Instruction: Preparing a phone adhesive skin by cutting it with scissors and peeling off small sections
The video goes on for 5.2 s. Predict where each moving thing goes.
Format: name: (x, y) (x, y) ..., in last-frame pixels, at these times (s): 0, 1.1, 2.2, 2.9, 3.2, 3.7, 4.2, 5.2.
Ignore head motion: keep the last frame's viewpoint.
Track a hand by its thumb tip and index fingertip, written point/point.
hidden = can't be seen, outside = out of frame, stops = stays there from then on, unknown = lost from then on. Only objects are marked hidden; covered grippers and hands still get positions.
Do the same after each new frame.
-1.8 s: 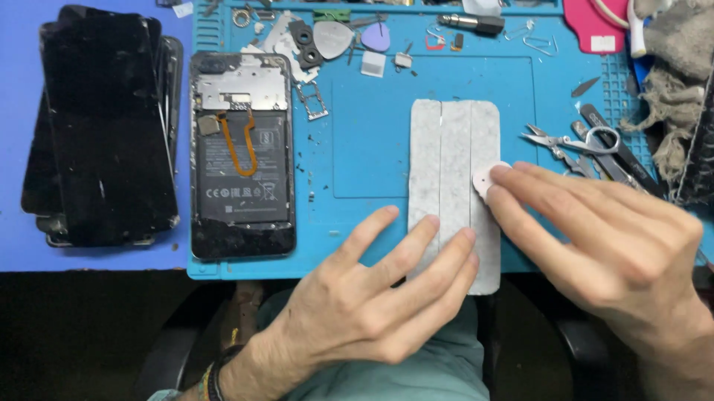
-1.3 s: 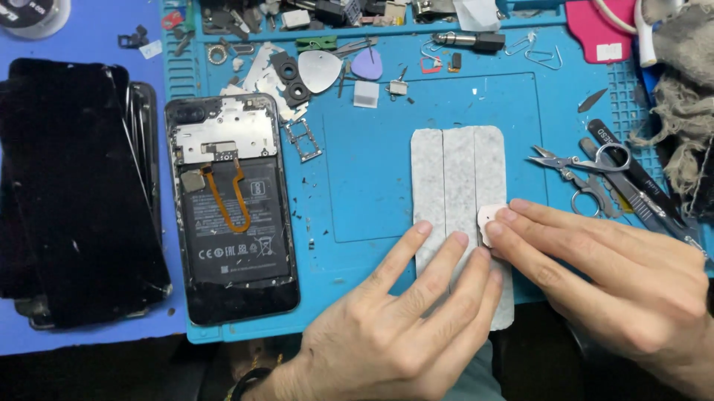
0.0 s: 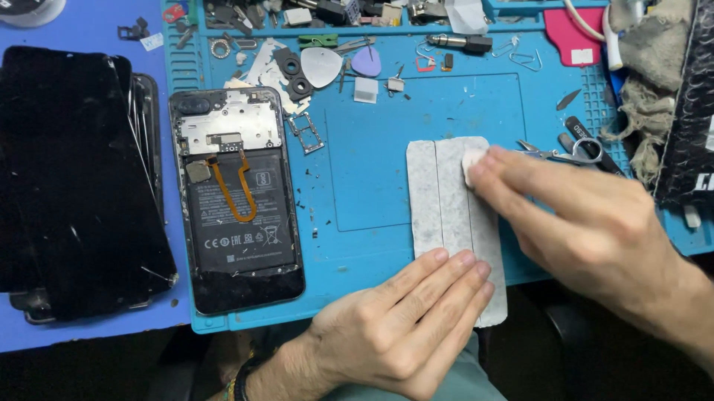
small white plastic pry pick: (476, 167) (473, 163) (473, 241) (437, 177) (444, 186) (437, 250) (438, 168) (417, 236)
left hand: (463, 330)/(488, 290) (469, 350)/(483, 322) (465, 354)/(481, 321) (457, 353)/(473, 321) stops
right hand: (505, 212)/(478, 186) (502, 197)/(476, 184) (513, 263)/(476, 234) (481, 213)/(445, 198) (487, 235)/(449, 208) (473, 281)/(439, 248) (473, 190)/(440, 181) (446, 252)/(417, 231)

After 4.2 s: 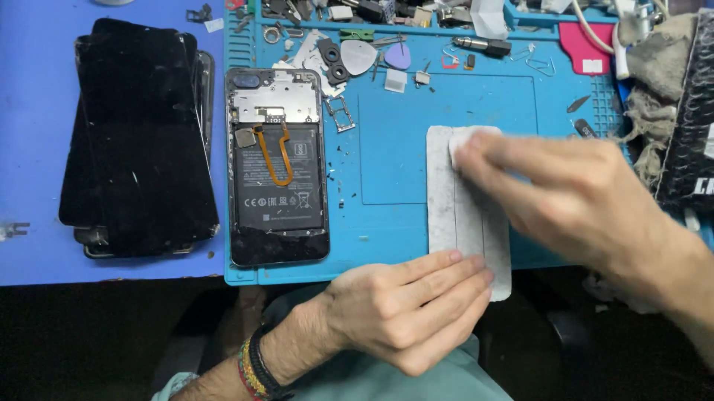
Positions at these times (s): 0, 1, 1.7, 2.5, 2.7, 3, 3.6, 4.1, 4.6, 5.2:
small white plastic pry pick: (463, 153) (440, 212) (444, 162) (447, 148) (460, 170) (469, 144) (468, 193) (478, 159) (495, 152) (496, 157)
left hand: (470, 317)/(487, 293) (470, 318)/(487, 295) (468, 318)/(487, 294) (471, 318)/(487, 293) (471, 319)/(488, 291) (476, 320)/(492, 293) (478, 325)/(492, 302) (475, 327)/(487, 309) (475, 327)/(487, 310) (478, 325)/(489, 305)
right hand: (494, 174)/(464, 165) (467, 227)/(440, 208) (471, 188)/(445, 174) (472, 181)/(450, 166) (490, 205)/(461, 186) (495, 196)/(470, 173) (501, 211)/(476, 188) (505, 190)/(482, 175) (531, 204)/(498, 182) (529, 213)/(503, 189)

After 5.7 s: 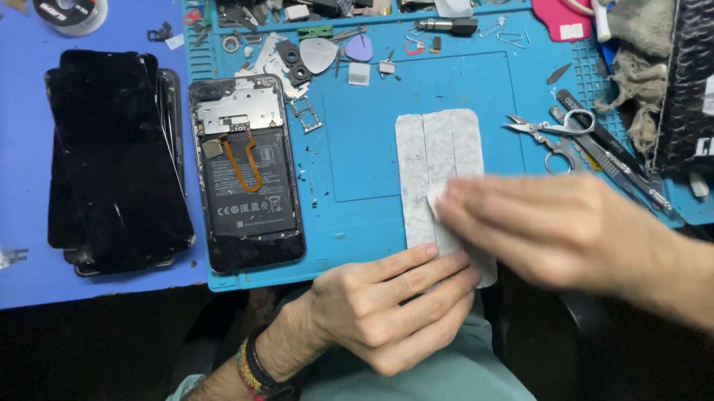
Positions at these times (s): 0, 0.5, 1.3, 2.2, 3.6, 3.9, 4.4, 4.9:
white-gray phone adhesive skin: (445, 199) (441, 205) (438, 206) (455, 199) (529, 241) (517, 248) (509, 255) (510, 257)
small white plastic pry pick: (442, 202) (419, 203) (398, 200) (538, 157) (608, 119) (597, 156) (530, 175) (537, 182)
left hand: (451, 321)/(466, 299) (446, 320)/(464, 300) (443, 321)/(459, 297) (471, 306)/(494, 281) (539, 181)/(532, 173) (533, 202)/(527, 197) (535, 211)/(536, 194) (535, 208)/(536, 198)
right hand: (474, 216)/(447, 198) (451, 213)/(425, 193) (430, 214)/(403, 194) (582, 183)/(553, 155) (678, 130)/(629, 119) (589, 144)/(634, 106) (540, 169)/(550, 138) (538, 165)/(541, 152)

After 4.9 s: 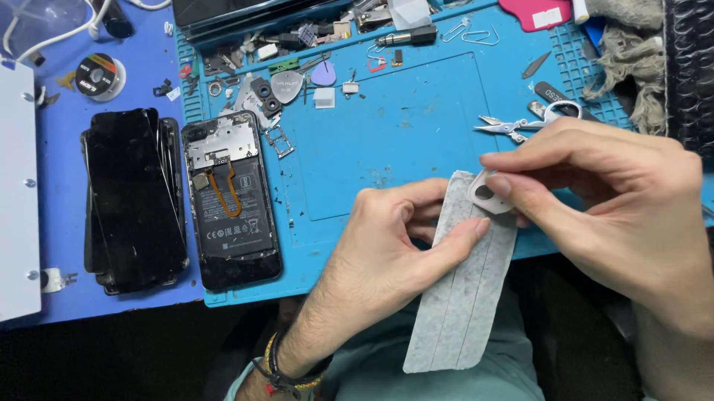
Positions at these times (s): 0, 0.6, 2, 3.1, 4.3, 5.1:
white-gray phone adhesive skin: (464, 274) (462, 276) (459, 291) (445, 306) (447, 300) (452, 260)
small white plastic pry pick: (491, 193) (482, 184) (477, 195) (430, 243) (576, 145) (499, 162)
left hand: (483, 221)/(493, 210) (480, 226)/(478, 232) (488, 245)/(460, 259) (476, 263)/(434, 259) (490, 257)/(475, 268) (465, 214)/(469, 215)
right hand: (490, 175)/(491, 161) (482, 164)/(488, 153) (484, 157)/(462, 167) (453, 222)/(434, 229) (574, 125)/(558, 122) (504, 135)/(500, 127)

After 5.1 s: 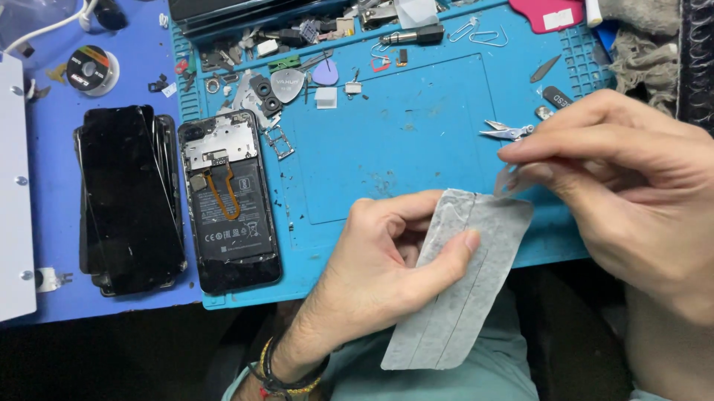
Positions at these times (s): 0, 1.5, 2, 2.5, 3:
white-gray phone adhesive skin: (460, 281) (459, 294) (460, 299) (461, 301) (466, 303)
small white plastic pry pick: (510, 180) (498, 196) (485, 200) (482, 200) (503, 164)
left hand: (474, 234)/(477, 234) (480, 251)/(472, 257) (481, 254)/(452, 270) (481, 256)/(454, 270) (484, 258)/(472, 264)
right hand: (516, 152)/(512, 145) (494, 164)/(486, 159) (481, 170)/(475, 164) (474, 170)/(469, 163) (511, 140)/(510, 130)

